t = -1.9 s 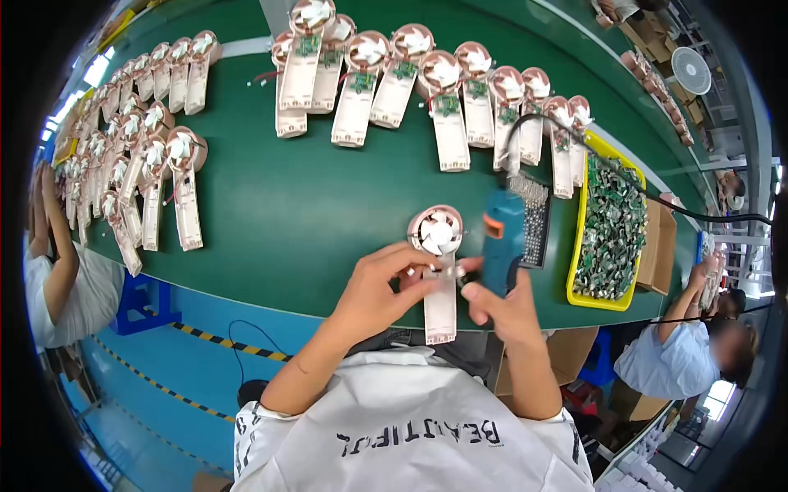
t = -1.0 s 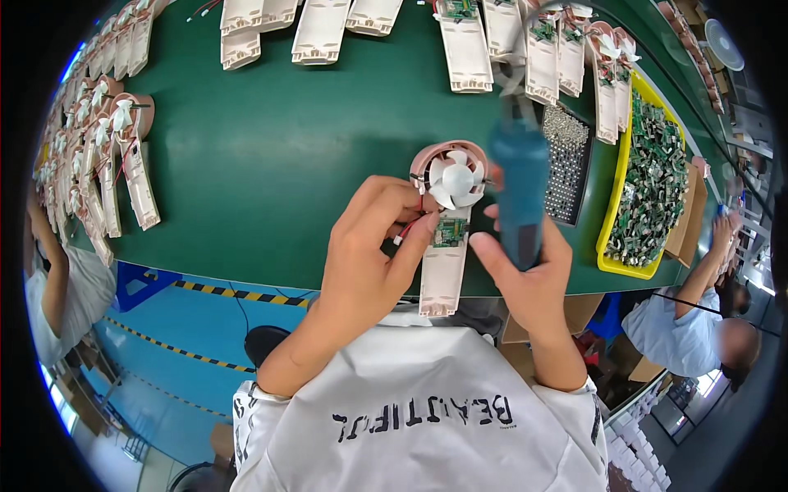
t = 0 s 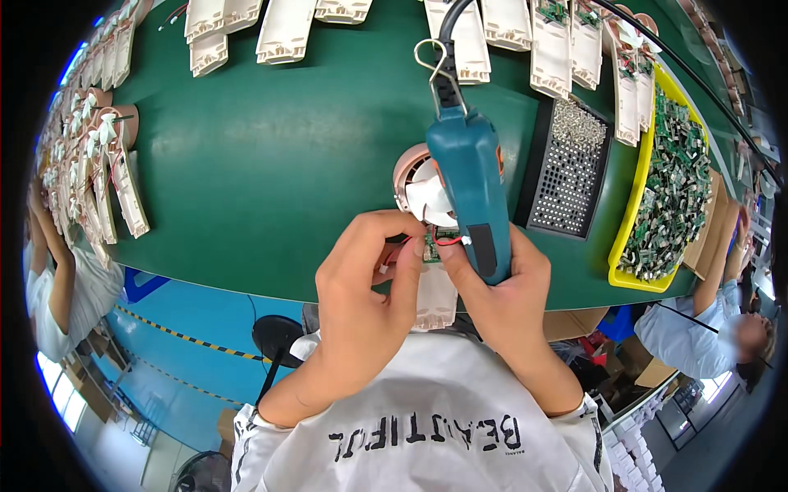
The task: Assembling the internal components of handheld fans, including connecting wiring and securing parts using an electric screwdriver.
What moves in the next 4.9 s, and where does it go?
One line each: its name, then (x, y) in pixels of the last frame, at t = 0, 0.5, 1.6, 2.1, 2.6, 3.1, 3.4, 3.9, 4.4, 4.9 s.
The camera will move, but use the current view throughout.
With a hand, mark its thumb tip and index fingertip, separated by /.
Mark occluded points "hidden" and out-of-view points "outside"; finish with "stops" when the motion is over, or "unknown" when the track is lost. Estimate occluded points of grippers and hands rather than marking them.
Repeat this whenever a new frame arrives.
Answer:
teal electric screwdriver: (472, 194) (553, 220) (702, 279) (703, 261) (690, 228) (703, 302) (704, 295) (657, 385) (636, 383) (638, 389)
pink handheld fan body: (432, 237) (433, 229) (465, 200) (466, 201) (465, 202) (471, 205) (479, 204) stops
small green circuit board: (436, 247) (437, 240) (466, 212) (468, 212) (467, 210) (474, 213) (482, 212) stops
left hand: (412, 247)/(414, 234) (422, 259)/(426, 227) (455, 231)/(460, 195) (454, 229)/(460, 196) (455, 229)/(458, 196) (464, 230)/(465, 197) (465, 229)/(469, 199) (472, 229)/(478, 200) stops
right hand: (445, 246)/(462, 227) (502, 277)/(505, 252) (697, 359)/(701, 230) (706, 334)/(700, 217) (710, 295)/(704, 198) (677, 369)/(676, 228) (677, 367)/(682, 219) (625, 462)/(667, 357) (606, 454)/(628, 338) (603, 456)/(629, 345)

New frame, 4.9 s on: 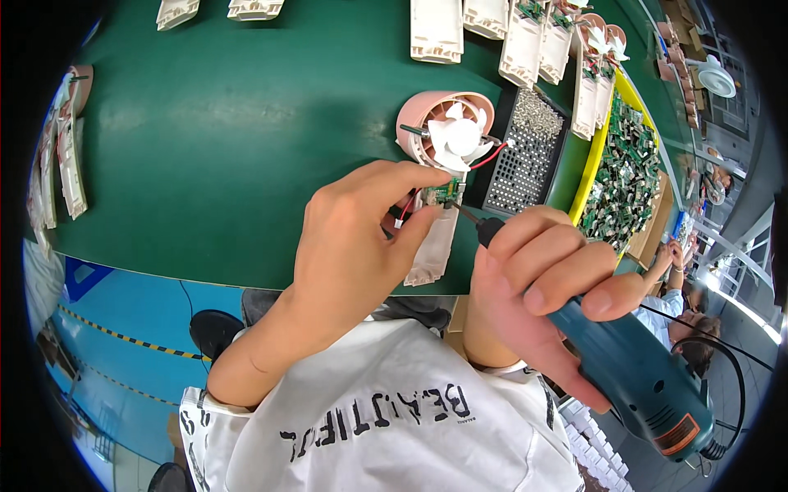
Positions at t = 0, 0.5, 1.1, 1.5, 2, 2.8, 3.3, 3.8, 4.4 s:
teal electric screwdriver: (616, 353) (624, 331) (438, 178) (414, 179) (421, 191) (458, 153) outside outside (501, 122)
pink handheld fan body: (440, 187) (431, 185) (389, 217) (387, 213) (398, 223) (366, 173) outside outside hidden
small green circuit board: (443, 192) (435, 188) (392, 217) (390, 216) (406, 226) (374, 179) outside outside hidden
left hand: (426, 210)/(437, 177) (420, 206)/(428, 172) (356, 224)/(353, 186) (355, 221)/(346, 183) (381, 227)/(382, 220) (349, 165)/(337, 158) outside unknown
right hand: (586, 424)/(606, 309) (608, 397)/(604, 267) (398, 228)/(395, 205) (376, 242)/(375, 213) (382, 252)/(378, 234) (385, 205)/(383, 186) outside outside (435, 153)/(438, 135)

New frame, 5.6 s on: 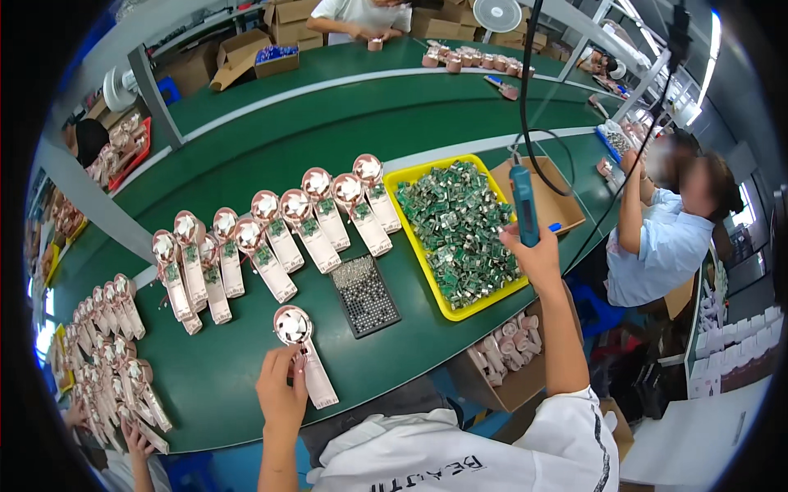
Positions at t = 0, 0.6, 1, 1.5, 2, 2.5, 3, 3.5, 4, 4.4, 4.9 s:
teal electric screwdriver: (524, 207) (398, 313) (396, 344) (404, 356) (400, 370) (395, 367) (396, 360) (362, 332) (362, 321) (336, 325) (319, 342)
small green circuit board: hidden (370, 349) (365, 387) (365, 399) (361, 407) (360, 408) (365, 393) (343, 363) (343, 356) (327, 352) (310, 361)
left hand: (298, 364)/(297, 351) (358, 354)/(348, 335) (355, 393)/(319, 366) (353, 404)/(315, 381) (353, 411)/(320, 389) (351, 412)/(324, 393) (313, 396)/(286, 375) (306, 370)/(304, 349) (321, 365)/(316, 345) (304, 351)/(299, 346) (297, 356)/(291, 351)
right hand: (503, 235)/(511, 231) (379, 356)/(381, 339) (373, 402)/(362, 367) (375, 410)/(365, 380) (374, 421)/(363, 392) (369, 417)/(362, 395) (368, 405)/(364, 378) (346, 372)/(345, 358) (345, 362)/(342, 349) (334, 364)/(334, 343) (328, 373)/(322, 348)

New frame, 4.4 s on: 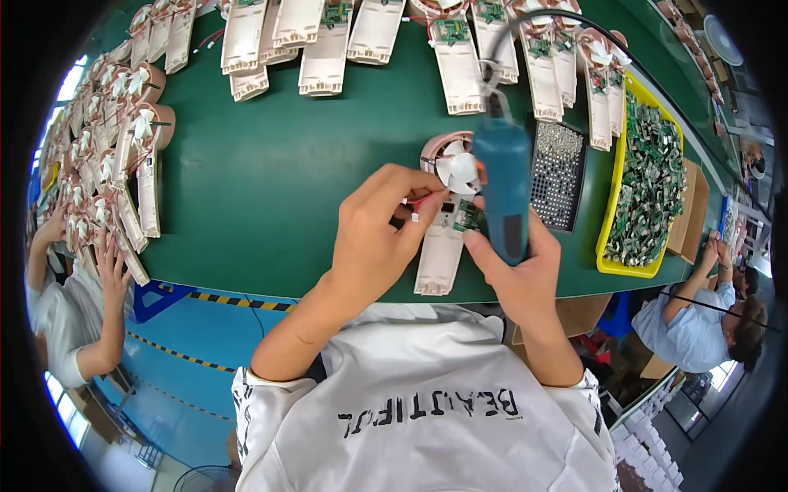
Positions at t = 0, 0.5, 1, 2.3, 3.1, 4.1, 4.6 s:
teal electric screwdriver: (504, 191) (465, 197) (510, 186) (475, 176) (703, 235) (675, 185) (693, 230)
pink handheld fan body: (446, 212) (437, 221) (445, 208) (443, 211) (474, 196) (487, 194) (483, 200)
small green circuit board: (467, 216) (441, 218) (449, 212) (446, 215) (472, 202) (484, 201) (480, 207)
left hand: (437, 197)/(433, 186) (427, 202)/(425, 192) (431, 201)/(432, 189) (431, 206)/(438, 196) (457, 217)/(465, 188) (468, 216)/(477, 187) (468, 219)/(475, 190)
right hand: (470, 238)/(482, 208) (452, 246)/(467, 208) (466, 230)/(484, 206) (453, 215)/(464, 213) (703, 295)/(674, 190) (676, 262)/(631, 144) (684, 298)/(651, 181)

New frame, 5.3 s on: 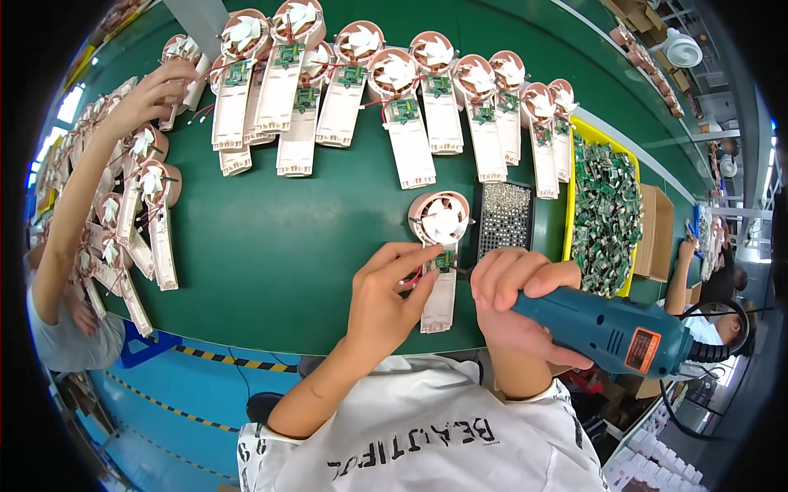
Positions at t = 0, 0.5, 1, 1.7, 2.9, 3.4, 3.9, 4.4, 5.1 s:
teal electric screwdriver: (591, 326) (577, 337) (573, 277) (480, 284) (476, 293) (464, 288) (438, 76) (419, 56) (401, 42)
pink handheld fan body: (440, 258) (437, 259) (437, 263) (429, 302) (440, 294) (421, 302) (376, 90) (363, 64) (354, 62)
small green circuit board: (443, 261) (444, 260) (440, 263) (428, 300) (436, 306) (419, 310) (381, 91) (368, 65) (359, 62)
left hand: (433, 273)/(439, 246) (433, 273)/(438, 244) (431, 274)/(435, 245) (410, 309)/(407, 292) (419, 305)/(410, 307) (397, 305)/(388, 305) (355, 86)/(345, 91) (350, 58)/(336, 64) (342, 51)/(332, 55)
right hand: (588, 384)/(537, 291) (564, 387)/(525, 288) (536, 301)/(518, 260) (442, 315)/(435, 297) (438, 327)/(443, 318) (427, 330)/(429, 313) (392, 113)/(391, 103) (378, 82)/(385, 76) (363, 80)/(376, 76)

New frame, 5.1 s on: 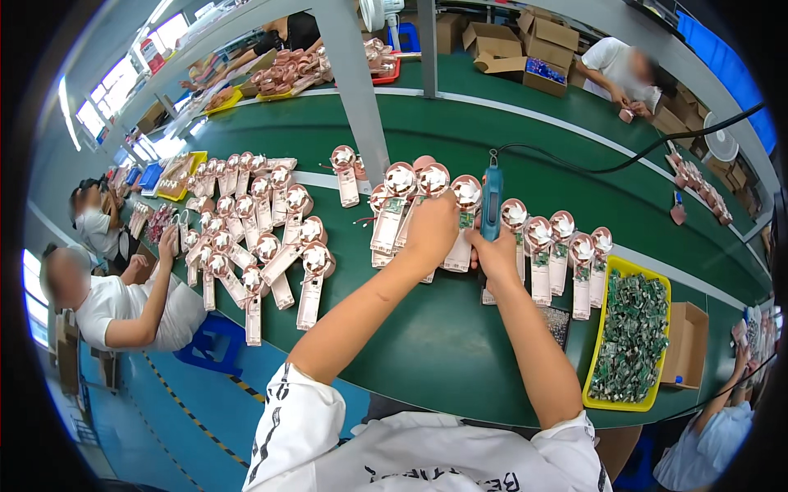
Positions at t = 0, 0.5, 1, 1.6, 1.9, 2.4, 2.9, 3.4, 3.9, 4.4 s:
teal electric screwdriver: (491, 207) (510, 359) (510, 369) (507, 364) (504, 364) (504, 367) (506, 366) (553, 281) (478, 308) (480, 317)
small green circuit board: (465, 219) (458, 234) stops
round pink fan head with wires: (425, 164) (425, 164) (447, 179) (459, 165) (466, 165) (478, 168) (503, 126) (475, 266) (403, 322) (409, 332)
left hand: (456, 207)/(449, 208) (446, 195)/(443, 183) (456, 186)/(441, 180) (471, 163)/(456, 160) (476, 172)/(467, 156) (469, 181)/(479, 165) (491, 142)/(497, 119) (471, 250)/(463, 218) (409, 310)/(433, 300) (428, 339)/(403, 309)
right hand: (466, 230)/(474, 228) (491, 378)/(498, 375) (487, 386)/(497, 385) (487, 381)/(496, 381) (484, 384)/(494, 381) (483, 384)/(496, 378) (482, 381)/(495, 372) (501, 302)/(522, 286) (438, 334)/(460, 320) (437, 343)/(457, 330)

